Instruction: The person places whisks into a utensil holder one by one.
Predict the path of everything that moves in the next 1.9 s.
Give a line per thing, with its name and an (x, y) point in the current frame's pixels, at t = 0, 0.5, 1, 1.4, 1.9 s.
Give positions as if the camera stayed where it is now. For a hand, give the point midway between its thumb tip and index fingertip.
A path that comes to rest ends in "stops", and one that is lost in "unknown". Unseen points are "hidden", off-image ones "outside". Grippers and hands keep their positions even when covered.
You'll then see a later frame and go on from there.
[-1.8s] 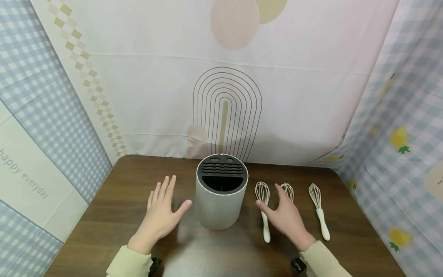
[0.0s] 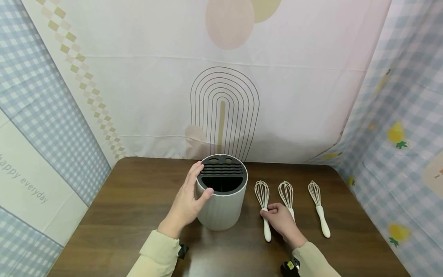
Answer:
white whisk: (264, 210) (266, 207) (272, 179) (277, 166) (281, 157)
right hand: (266, 210) (267, 204) (272, 179) (276, 169) (281, 158)

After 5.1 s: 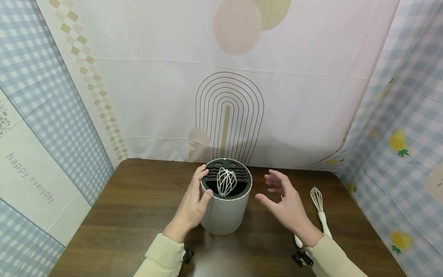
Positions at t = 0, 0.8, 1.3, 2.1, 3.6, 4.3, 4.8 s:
white whisk: (293, 218) (293, 218) (293, 218) (293, 215) (294, 191) (291, 171) (286, 163)
right hand: (264, 184) (293, 203) (296, 210) (297, 214) (293, 193) (287, 175) (282, 166)

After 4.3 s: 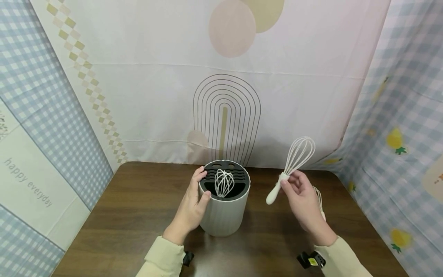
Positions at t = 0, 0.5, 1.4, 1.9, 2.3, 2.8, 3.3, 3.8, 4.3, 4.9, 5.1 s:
white whisk: (288, 172) (282, 163) (241, 173) (234, 175) (230, 179) (227, 181) (225, 186) stops
right hand: (285, 175) (279, 167) (241, 173) (236, 174) (234, 174) (232, 178) (230, 181) (249, 179) (275, 186) (307, 195) (316, 198)

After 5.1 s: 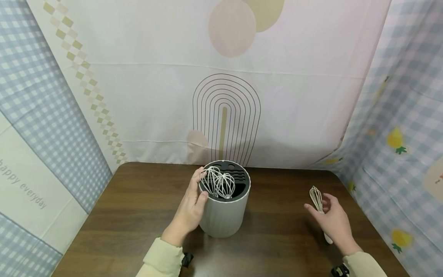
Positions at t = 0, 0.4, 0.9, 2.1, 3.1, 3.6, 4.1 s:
white whisk: (321, 214) (321, 214) (319, 214) (308, 206) (298, 173) (291, 166) (281, 161)
right hand: (317, 199) (325, 204) (322, 211) (310, 207) (292, 177) (283, 169) (274, 163)

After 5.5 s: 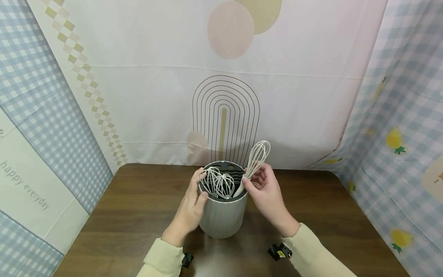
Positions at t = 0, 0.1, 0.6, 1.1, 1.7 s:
white whisk: (249, 173) (249, 173) (242, 180) (238, 182) (238, 180)

